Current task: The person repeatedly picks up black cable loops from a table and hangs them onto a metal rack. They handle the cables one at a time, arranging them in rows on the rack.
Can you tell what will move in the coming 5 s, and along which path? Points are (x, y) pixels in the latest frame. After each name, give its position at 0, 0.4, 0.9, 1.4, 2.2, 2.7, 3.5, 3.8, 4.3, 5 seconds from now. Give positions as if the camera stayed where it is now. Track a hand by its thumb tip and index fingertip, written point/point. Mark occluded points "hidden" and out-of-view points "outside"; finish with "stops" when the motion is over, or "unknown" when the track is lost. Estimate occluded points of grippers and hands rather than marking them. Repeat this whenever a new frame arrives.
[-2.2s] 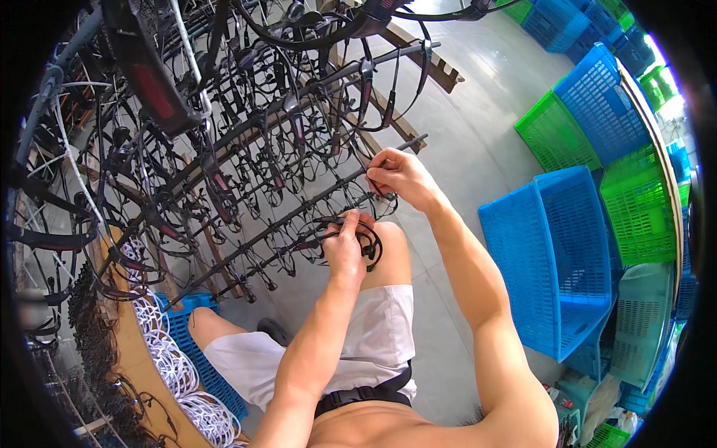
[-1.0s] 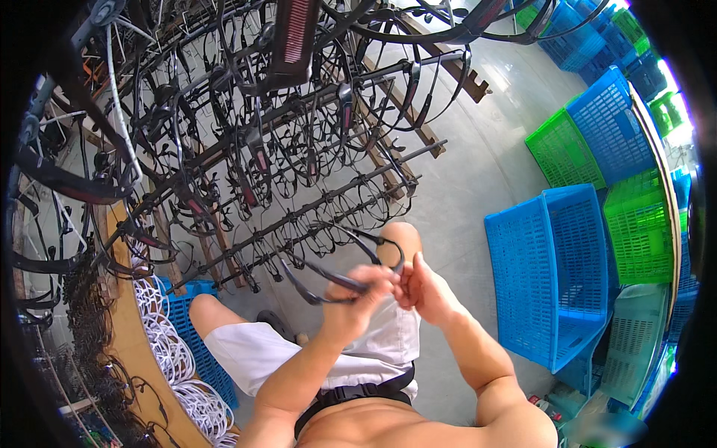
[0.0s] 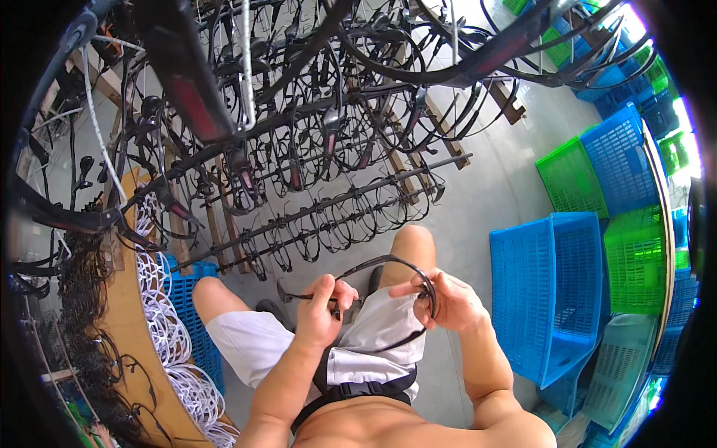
black plastic loop: (406, 293) (391, 214) (379, 186) (388, 190) (394, 202) hidden hidden hidden hidden hidden
black plastic loop: (316, 298) (300, 298) (311, 265) (310, 265) (321, 282) (324, 305) (329, 231) (331, 208) (339, 201) (340, 202)
left hand: (324, 277)/(345, 288) (354, 268)/(349, 249) (365, 232)/(359, 233) (361, 229)/(358, 233) (342, 253)/(357, 251) (295, 283)/(313, 304) (321, 248)/(313, 239) (326, 248)/(324, 246) stops
right hand: (433, 278)/(414, 270) (424, 213)/(412, 199) (373, 166)/(373, 164) (385, 173)/(385, 167) (388, 221)/(396, 196) (392, 271)/(391, 271) (324, 239)/(316, 236) (318, 185)/(316, 194) (328, 173)/(321, 176) (327, 173)/(319, 179)

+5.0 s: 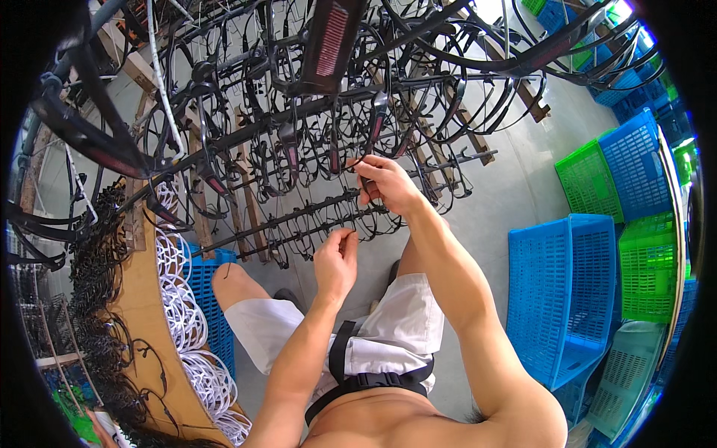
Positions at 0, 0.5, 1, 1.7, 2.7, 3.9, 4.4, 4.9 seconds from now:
black plastic loop: (369, 190) (374, 205) (386, 199) hidden hidden hidden hidden hidden
black plastic loop: (143, 364) (143, 364) (143, 364) (145, 374) (299, 240) (328, 227) (331, 217) hidden
left hand: (354, 233)/(351, 233) (349, 229)/(348, 227) (355, 230)/(354, 227) (178, 380)/(171, 380) (313, 258)/(303, 245) (318, 238)/(316, 237) (321, 241)/(317, 238) (167, 384)/(158, 395)
right hand: (358, 161)/(348, 168) (368, 180)/(364, 186) (378, 172)/(375, 178) (277, 325)/(260, 314) (318, 205)/(315, 203) (336, 189)/(333, 186) (340, 182)/(338, 180) (346, 211)/(350, 180)

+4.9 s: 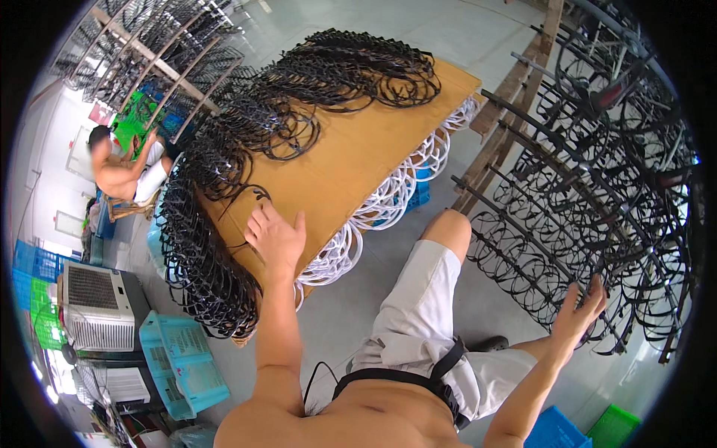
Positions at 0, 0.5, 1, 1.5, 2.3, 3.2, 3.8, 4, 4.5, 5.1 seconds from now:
black plastic loop: (244, 213) (377, 298) (556, 275) (540, 248) (546, 254) (543, 266) hidden hidden hidden hidden
bunch of black plastic loops: (291, 132) (291, 132) (291, 132) (291, 132) (291, 132) (291, 132) (291, 132) (291, 132) (306, 137) (373, 219)
left hand: (294, 213)/(271, 208) (364, 295)/(366, 289) (476, 238)/(474, 235) (511, 263)/(503, 261) (509, 265)/(507, 260) (515, 253)/(514, 250) (484, 244)/(481, 232) (327, 145)/(307, 133) (299, 172)/(300, 153) (365, 257)/(370, 239)
right hand: (574, 287)/(594, 276) (430, 308)/(425, 275) (560, 288)/(558, 279) (552, 229)/(549, 228) (557, 237)/(556, 234) (556, 252)/(553, 249) (555, 257)/(565, 247) (543, 273)/(570, 254) (472, 271)/(482, 247) (389, 255)/(381, 226)

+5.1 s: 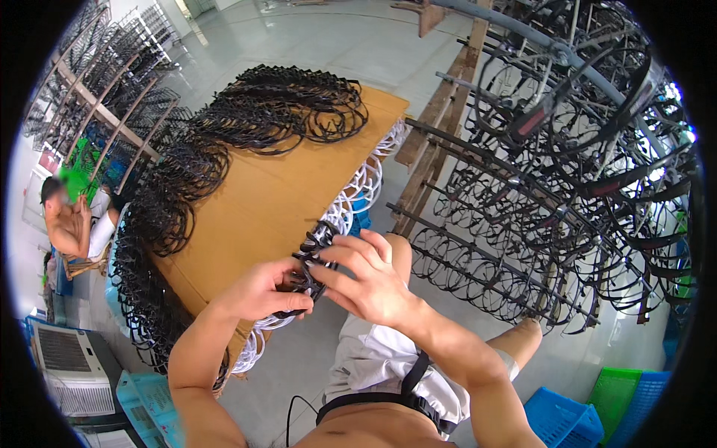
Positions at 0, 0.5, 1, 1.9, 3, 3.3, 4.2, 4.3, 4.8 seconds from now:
bunch of black plastic loops: (310, 263) (379, 328) (352, 285) (377, 248) (380, 251) (377, 251) (378, 277) (342, 251) (341, 294)
black plastic loop: hidden (414, 348) (496, 280) (460, 228) (462, 257) (466, 255) (466, 255) (466, 255) hidden
black plastic loop: hidden hidden hidden hidden hidden hidden (396, 331) (390, 341) (403, 230)
left hand: (309, 300)/(312, 281) (372, 353)/(380, 312) (394, 314)/(394, 286) (420, 250)/(416, 246) (421, 247)/(417, 249) (418, 255)/(410, 251) (393, 304)/(395, 301) (374, 274)/(378, 263) (403, 288)/(409, 280)
right hand: (332, 294)/(318, 270) (439, 341)/(441, 337) (521, 277)/(511, 272) (465, 213)/(468, 215) (470, 239)/(470, 241) (475, 240)/(490, 227) (398, 344)/(392, 315) (403, 358)/(397, 352) (419, 207)/(412, 211)

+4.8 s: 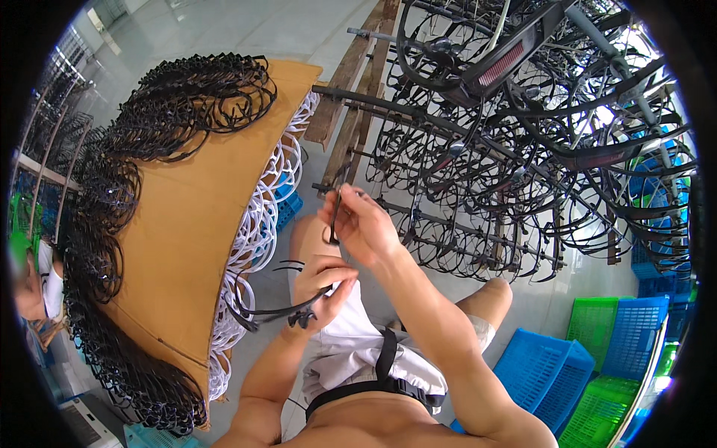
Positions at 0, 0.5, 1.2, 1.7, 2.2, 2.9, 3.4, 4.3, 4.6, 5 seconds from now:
bunch of black plastic loops: (282, 305) (315, 287) (304, 278) (299, 254) (288, 254) (392, 316) (490, 339) (475, 274) (478, 271) (477, 268)
black plastic loop: (335, 215) (358, 206) (360, 210) (356, 219) (356, 222) hidden hidden hidden hidden hidden
black plastic loop: hidden hidden hidden hidden hidden hidden (576, 311) (556, 260) (558, 272) (548, 277)
left hand: (349, 279)/(353, 270) (362, 240)/(360, 228) (356, 235)/(354, 228) (360, 235)/(345, 240) (341, 239)/(333, 236) (423, 358)/(418, 349) (479, 385)/(510, 354) (504, 277)/(503, 273) stops
right hand: (349, 186)/(342, 192) (366, 179)/(363, 182) (365, 184)/(364, 187) (365, 190)/(364, 194) (362, 200)/(355, 209) (434, 306)/(461, 287) (582, 327)/(574, 326) (562, 246)/(552, 251) (557, 267)/(550, 264) (543, 278)/(539, 271)

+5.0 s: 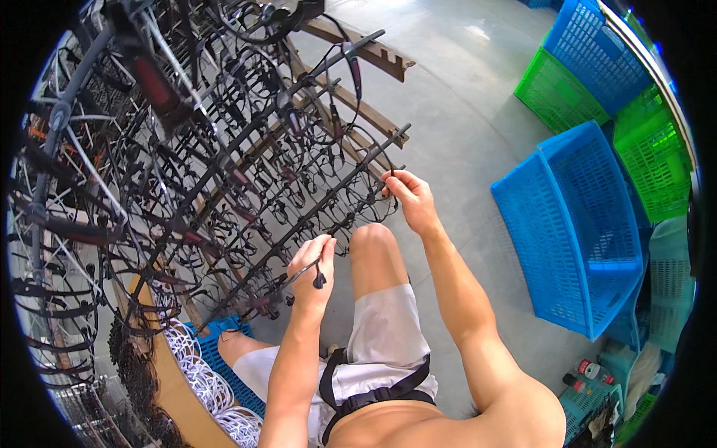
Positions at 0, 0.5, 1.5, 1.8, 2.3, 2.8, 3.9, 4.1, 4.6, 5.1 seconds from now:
bunch of black plastic loops: (291, 281) (351, 261) (349, 194) (365, 200) hidden hidden hidden hidden hidden hidden
black plastic loop: (385, 179) (370, 183) (370, 183) (370, 183) hidden hidden hidden hidden hidden hidden
bunch of black plastic loops: (134, 345) (134, 345) (134, 345) (134, 345) (134, 345) (143, 329) (232, 370) (229, 376) (286, 342) (296, 331)
black plastic loop: hidden hidden hidden hidden hidden hidden hidden (333, 332) (353, 210) (326, 206)
left hand: (331, 240)/(327, 239) (392, 298)/(383, 279) (333, 241)/(329, 238) (334, 231)/(331, 228) (250, 333)/(251, 332) (171, 336)/(154, 324) (263, 359)/(260, 352) (268, 373)/(253, 351) (311, 285)/(293, 267) (306, 269)/(304, 266)
right hand: (391, 179)/(384, 176) (381, 290)/(371, 289) (345, 178)/(340, 186) (369, 204)/(360, 192) (392, 198)/(402, 177) (275, 341)/(269, 336) (268, 362)/(277, 355) (332, 314)/(329, 312) (335, 201)/(338, 200) (316, 184)/(314, 190)

